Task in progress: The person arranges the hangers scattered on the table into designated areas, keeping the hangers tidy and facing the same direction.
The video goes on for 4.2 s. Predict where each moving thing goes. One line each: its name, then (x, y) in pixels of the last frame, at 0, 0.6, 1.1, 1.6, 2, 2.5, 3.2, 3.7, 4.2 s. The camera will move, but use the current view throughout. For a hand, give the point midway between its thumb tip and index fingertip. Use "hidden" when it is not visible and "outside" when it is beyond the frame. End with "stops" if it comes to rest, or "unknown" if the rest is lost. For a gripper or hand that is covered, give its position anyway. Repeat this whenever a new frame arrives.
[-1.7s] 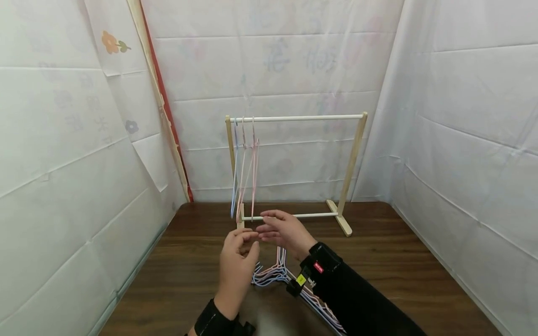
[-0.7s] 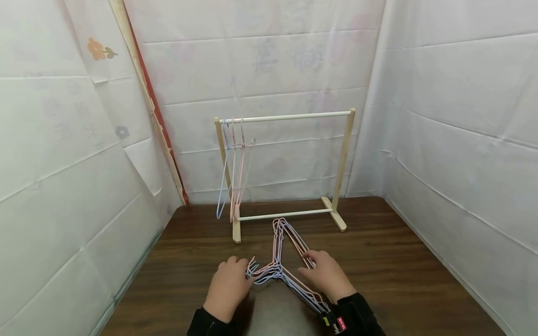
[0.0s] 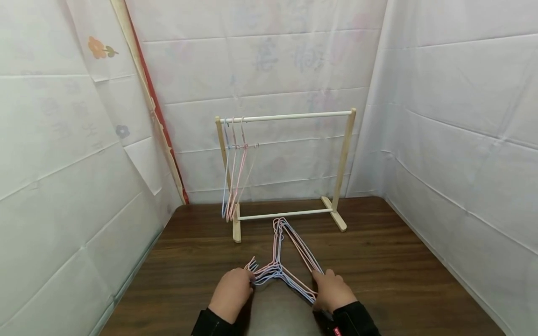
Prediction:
light blue wire hanger: (292, 263) (292, 253) (295, 244) (299, 247) (307, 237) (316, 238) hidden (274, 212) (260, 182)
left hand: (245, 288) (252, 275) (259, 249) (270, 257) (286, 276) (293, 286) (282, 273) (270, 254) (258, 223)
right hand: (306, 293) (309, 275) (307, 272) (298, 271) (299, 260) (298, 254) (280, 250) (265, 236) (253, 213)

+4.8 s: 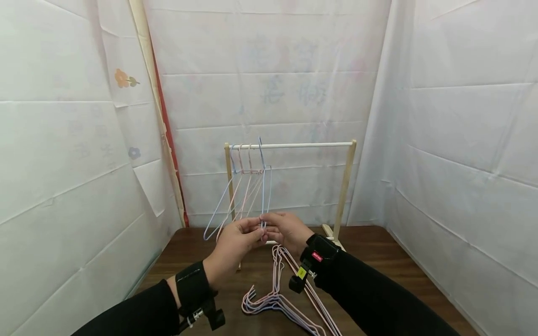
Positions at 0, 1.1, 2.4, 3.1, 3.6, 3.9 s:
left hand: (257, 226) (257, 225) (250, 244) (273, 296) (245, 306) (247, 308)
right hand: (252, 219) (252, 220) (254, 237) (274, 280) (302, 308) (305, 324)

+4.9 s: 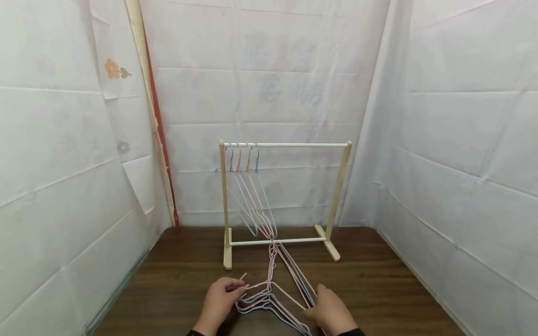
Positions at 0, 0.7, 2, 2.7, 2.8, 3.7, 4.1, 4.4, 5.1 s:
pink wire hanger: (287, 278) (295, 266) (335, 253) (319, 223) (312, 219) (288, 201) (288, 200) (288, 197) (279, 193)
left hand: (237, 289) (233, 277) (335, 329) (330, 284) (326, 280) (303, 255) (299, 251) (296, 246) (288, 239)
right hand: (304, 309) (311, 290) (350, 279) (316, 251) (313, 247) (293, 233) (293, 234) (290, 231) (282, 224)

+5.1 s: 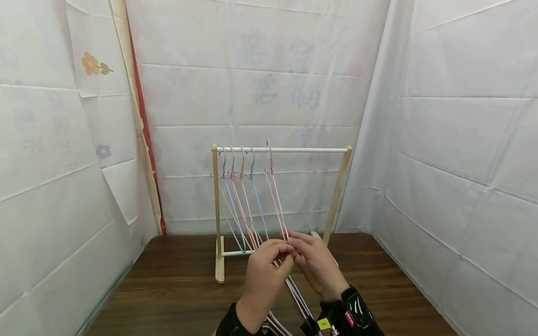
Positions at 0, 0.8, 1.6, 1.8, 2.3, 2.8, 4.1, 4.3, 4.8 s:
left hand: (288, 254) (283, 252) (281, 252) (281, 252) (279, 252) (280, 254) (305, 310) (288, 300) (269, 299)
right hand: (280, 236) (275, 235) (275, 235) (275, 236) (274, 237) (276, 244) (293, 334) outside (302, 333)

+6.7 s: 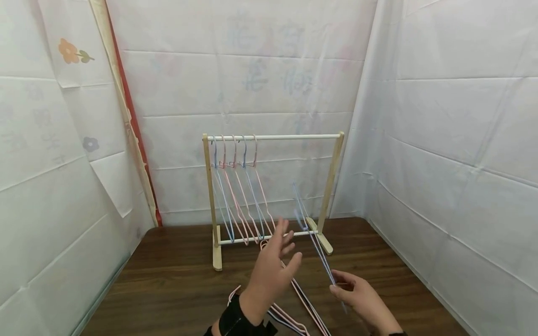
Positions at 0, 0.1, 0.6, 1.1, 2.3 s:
light blue wire hanger: (317, 243) (319, 243) (315, 224) (313, 218) hidden
left hand: (287, 238) (295, 243) (316, 267) (314, 267) unknown
right hand: (325, 279) (322, 277) (309, 264) (305, 256) unknown

